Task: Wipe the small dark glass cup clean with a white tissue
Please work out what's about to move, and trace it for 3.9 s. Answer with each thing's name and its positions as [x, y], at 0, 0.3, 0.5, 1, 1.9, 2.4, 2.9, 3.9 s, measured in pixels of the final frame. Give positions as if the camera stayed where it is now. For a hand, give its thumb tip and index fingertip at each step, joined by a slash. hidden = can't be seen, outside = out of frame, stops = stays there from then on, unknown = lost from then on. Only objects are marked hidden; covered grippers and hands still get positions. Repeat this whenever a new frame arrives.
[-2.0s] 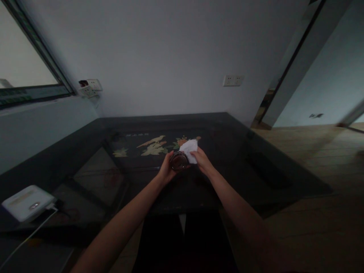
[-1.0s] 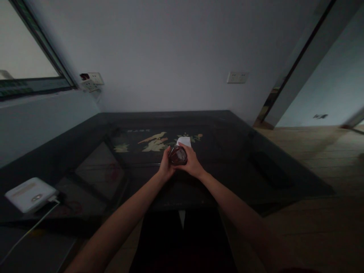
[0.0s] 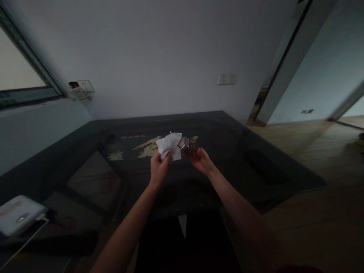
small dark glass cup: [188, 147] [193, 153] [190, 153] [185, 154] [185, 155] hidden hidden [182, 154]
white tissue: [169, 146] [184, 150] [187, 154] [172, 152] [174, 152] [178, 151] [183, 152] [169, 154]
left hand: [171, 153]/[171, 151] [185, 167]/[190, 151] [190, 171]/[195, 156] [181, 163]/[181, 155] [182, 165]/[180, 152] [185, 166]/[182, 150] [189, 168]/[188, 153] [179, 163]/[177, 154]
right hand: [198, 150]/[189, 142] [196, 146]/[185, 148] [190, 148]/[182, 151] [191, 146]/[179, 150] [190, 146]/[178, 150] [187, 149]/[177, 149] unknown

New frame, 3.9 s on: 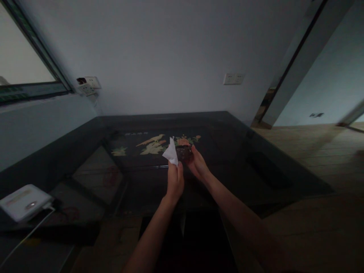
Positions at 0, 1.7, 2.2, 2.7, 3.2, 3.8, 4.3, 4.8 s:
white tissue: [171, 152] [184, 151] [174, 154] [178, 151] [172, 154] [182, 152] [171, 153] [180, 151]
left hand: [180, 162]/[179, 152] [192, 168]/[192, 152] [183, 166]/[179, 151] [184, 166]/[181, 150] [181, 165]/[180, 154] [189, 168]/[186, 152] [180, 165]/[174, 151] [187, 167]/[184, 150]

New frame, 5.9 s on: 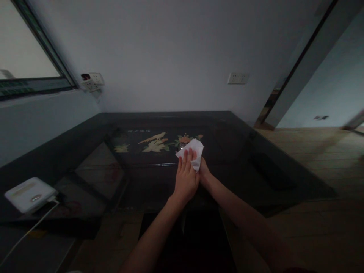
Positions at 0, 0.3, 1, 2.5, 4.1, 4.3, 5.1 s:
white tissue: [192, 152] [183, 150] [176, 152] [184, 150] [193, 152] [189, 151] [186, 150]
left hand: [195, 170]/[196, 152] [191, 167]/[186, 149] [184, 162]/[181, 149] [187, 166]/[185, 148] [192, 170]/[195, 151] [191, 169]/[192, 151] [189, 168]/[188, 151]

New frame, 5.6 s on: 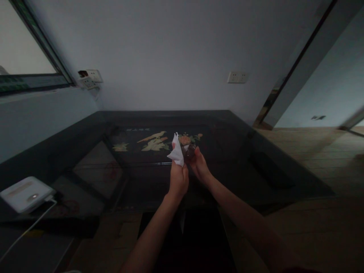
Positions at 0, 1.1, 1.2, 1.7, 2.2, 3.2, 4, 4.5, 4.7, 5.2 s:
white tissue: [176, 151] [178, 151] [180, 151] [179, 150] [182, 148] [191, 150] [185, 149] [174, 151] [174, 152] [184, 149]
left hand: [184, 162]/[179, 146] [184, 163]/[181, 147] [186, 164]/[185, 148] [183, 164]/[177, 146] [187, 165]/[183, 148] [192, 168]/[192, 150] [189, 166]/[186, 147] [182, 161]/[181, 149] [183, 161]/[183, 150] [188, 166]/[186, 148]
right hand: [197, 147]/[186, 146] [199, 145]/[184, 147] [202, 143]/[186, 146] [195, 147]/[186, 146] [192, 147]/[183, 146] [189, 151]/[185, 150] [197, 144]/[186, 145] stops

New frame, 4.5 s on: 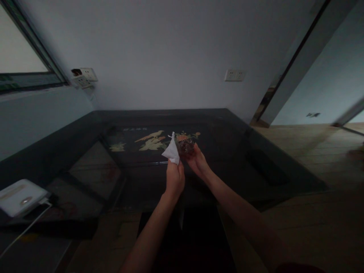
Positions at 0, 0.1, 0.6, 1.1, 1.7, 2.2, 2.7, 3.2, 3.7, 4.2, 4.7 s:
small dark glass cup: [186, 149] [187, 148] [191, 148] [190, 148] [189, 148] [187, 149] [191, 142] [189, 146] [187, 150] [183, 145] [189, 148]
white tissue: [171, 150] [172, 151] [182, 148] [186, 148] [178, 151] [176, 149] [180, 149] [186, 148] [171, 151] [193, 152] [174, 150]
left hand: [180, 160]/[179, 148] [180, 160]/[181, 149] [186, 165]/[183, 147] [187, 165]/[185, 148] [185, 163]/[182, 147] [183, 161]/[179, 146] [186, 164]/[183, 147] [189, 165]/[185, 147] [180, 161]/[178, 148] [193, 168]/[193, 151] [182, 162]/[178, 147]

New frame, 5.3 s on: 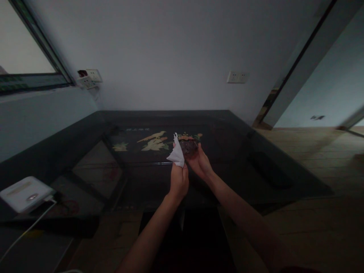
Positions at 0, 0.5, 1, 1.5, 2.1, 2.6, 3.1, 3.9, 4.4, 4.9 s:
small dark glass cup: [189, 149] [180, 154] [186, 153] [193, 152] [193, 146] [192, 149] [186, 147] [190, 147] [193, 151] [194, 148]
white tissue: [176, 152] [162, 149] [173, 152] [184, 150] [184, 150] [177, 148] [193, 154] [193, 158] [183, 145] [186, 158]
left hand: [185, 163]/[185, 151] [172, 159]/[173, 152] [181, 161]/[180, 150] [188, 164]/[186, 147] [188, 166]/[187, 150] [175, 167]/[183, 154] [190, 174]/[195, 155] [194, 175]/[196, 157] [188, 160]/[188, 145] [191, 173]/[191, 158]
right hand: [198, 143]/[191, 140] [191, 152]/[183, 143] [194, 148]/[187, 146] [196, 145]/[186, 147] [195, 145]/[184, 147] [201, 142]/[183, 148] [194, 147]/[185, 151] [201, 142]/[186, 149] [199, 143]/[185, 145] [201, 142]/[187, 146]

